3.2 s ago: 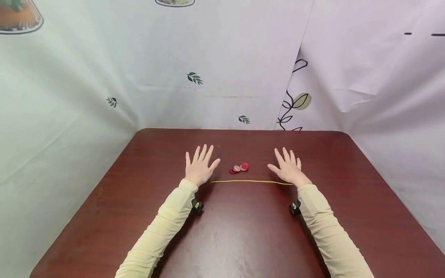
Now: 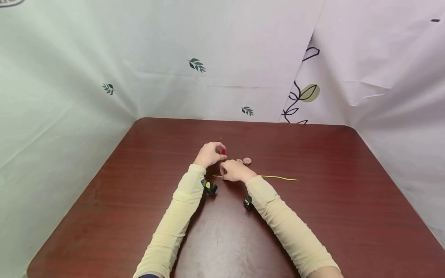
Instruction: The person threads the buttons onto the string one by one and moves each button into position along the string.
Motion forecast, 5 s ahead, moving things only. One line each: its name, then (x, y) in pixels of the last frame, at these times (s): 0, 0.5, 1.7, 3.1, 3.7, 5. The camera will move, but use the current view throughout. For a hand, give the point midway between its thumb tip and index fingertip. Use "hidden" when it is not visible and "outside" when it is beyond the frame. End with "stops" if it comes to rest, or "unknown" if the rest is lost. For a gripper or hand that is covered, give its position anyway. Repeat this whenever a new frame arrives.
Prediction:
yellow string: (266, 176) (269, 177) (254, 170) (249, 171) (247, 170) (255, 167)
bright red button: (224, 151) (223, 151) (231, 154) (235, 156) (237, 155) (245, 157)
left hand: (223, 154) (221, 153) (229, 156) (233, 160) (234, 158) (227, 156)
right hand: (220, 179) (225, 177) (235, 159) (235, 159) (235, 157) (245, 160)

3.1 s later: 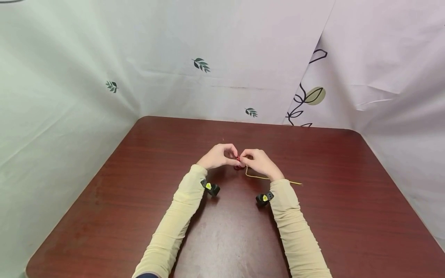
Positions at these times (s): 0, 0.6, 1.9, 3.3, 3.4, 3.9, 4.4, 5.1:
yellow string: (254, 177) (252, 175) (261, 173) (254, 168) (252, 168) (242, 166) (246, 165) (256, 164)
bright red button: (238, 158) (240, 157) (248, 159) (240, 172) (240, 172) (240, 177) (246, 175) (267, 173)
left hand: (236, 162) (237, 160) (230, 157) (216, 162) (217, 162) (221, 161) (216, 158) (207, 159)
right hand: (238, 161) (238, 159) (248, 162) (245, 169) (241, 170) (240, 177) (248, 175) (270, 175)

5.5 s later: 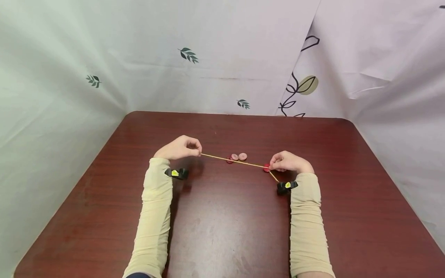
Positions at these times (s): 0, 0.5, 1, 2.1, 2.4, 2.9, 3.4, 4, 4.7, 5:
yellow string: (245, 163) (244, 168) (242, 169) (253, 172) stops
left hand: (195, 155) (208, 153) (231, 151) (244, 168) (243, 169) (241, 160) (241, 157) (240, 154) stops
right hand: (269, 170) (268, 169) (235, 146) (243, 153) (245, 153) (246, 151) (245, 149) (242, 150) (241, 152) (241, 154)

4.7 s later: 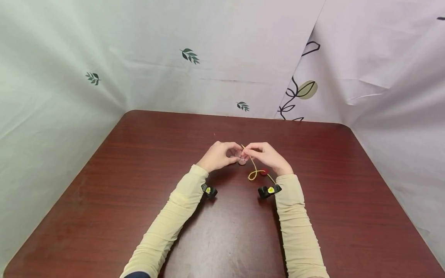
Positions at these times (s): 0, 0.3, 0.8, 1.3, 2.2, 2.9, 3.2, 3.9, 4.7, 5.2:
pale pink button: (239, 154) (239, 153) (238, 151) (238, 151) (239, 154) (239, 154) (240, 153) (244, 147) stops
left hand: (238, 155) (236, 154) (237, 153) (238, 153) (237, 155) (238, 155) (239, 153) (243, 147) (241, 145) (240, 148)

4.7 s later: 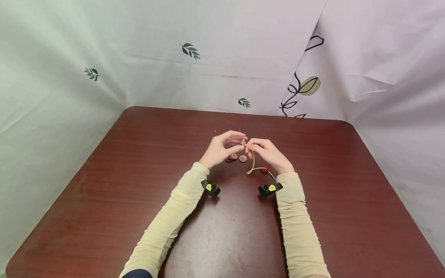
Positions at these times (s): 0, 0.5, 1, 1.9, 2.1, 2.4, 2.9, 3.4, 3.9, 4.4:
yellow string: (250, 171) (250, 173) (250, 174) (247, 169) (248, 168) (252, 165) (248, 159) (248, 158) (250, 162) (246, 164)
pale pink button: (244, 143) (245, 144) (245, 147) (244, 156) (246, 157) (250, 160) (255, 163) (258, 166) stops
left hand: (242, 142) (241, 146) (241, 147) (233, 141) (231, 139) (223, 136) (216, 134) (212, 133) (214, 135) (221, 139)
right hand: (245, 149) (243, 148) (241, 150) (245, 157) (247, 159) (252, 162) (259, 166) (261, 168) (260, 169) (242, 147)

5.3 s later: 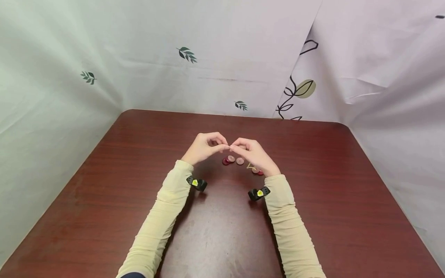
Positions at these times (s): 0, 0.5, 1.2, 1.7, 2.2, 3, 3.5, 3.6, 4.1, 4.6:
yellow string: (249, 167) (250, 167) (252, 168) (251, 170) (251, 175) (255, 172) (255, 173) (255, 173) (259, 170) (260, 169)
pale pink button: (240, 161) (240, 161) (240, 161) (238, 163) (234, 165) (233, 166) (234, 162) (235, 158) (234, 149) (234, 146)
left hand: (224, 147) (227, 150) (238, 165) (237, 169) (233, 169) (232, 168) (233, 164) (234, 161) (233, 151) (232, 147)
right hand: (227, 150) (230, 151) (236, 153) (238, 153) (239, 156) (239, 153) (239, 153) (239, 153) stops

